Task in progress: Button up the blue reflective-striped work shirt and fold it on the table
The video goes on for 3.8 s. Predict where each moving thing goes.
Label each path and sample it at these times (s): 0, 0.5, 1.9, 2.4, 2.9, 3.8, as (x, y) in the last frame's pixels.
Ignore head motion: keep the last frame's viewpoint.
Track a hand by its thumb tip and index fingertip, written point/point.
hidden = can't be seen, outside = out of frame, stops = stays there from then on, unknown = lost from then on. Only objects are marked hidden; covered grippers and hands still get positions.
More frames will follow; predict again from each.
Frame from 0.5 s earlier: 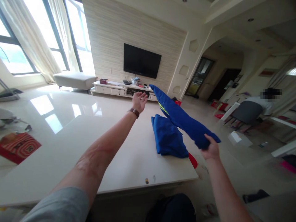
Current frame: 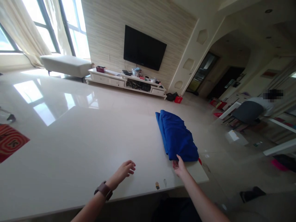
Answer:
blue reflective-striped work shirt: (179, 137) (179, 136) hidden hidden (73, 140) (58, 133)
left hand: (135, 166)/(135, 167) (134, 159)/(137, 160) (115, 151)/(119, 150) (121, 147)/(122, 145) (105, 143)/(108, 142) (86, 142)/(91, 139)
right hand: (177, 155)/(178, 159) (166, 147)/(170, 140) unknown

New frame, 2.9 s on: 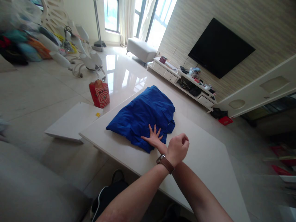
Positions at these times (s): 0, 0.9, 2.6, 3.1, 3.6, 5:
blue reflective-striped work shirt: (144, 117) (137, 107) hidden (141, 100) (183, 103) hidden
left hand: (185, 142)/(189, 143) (172, 132)/(176, 132) (164, 130)/(167, 129) (152, 128)/(155, 129) (168, 139)/(166, 131) unknown
right hand: (141, 138)/(149, 126) (132, 123)/(140, 114) unknown

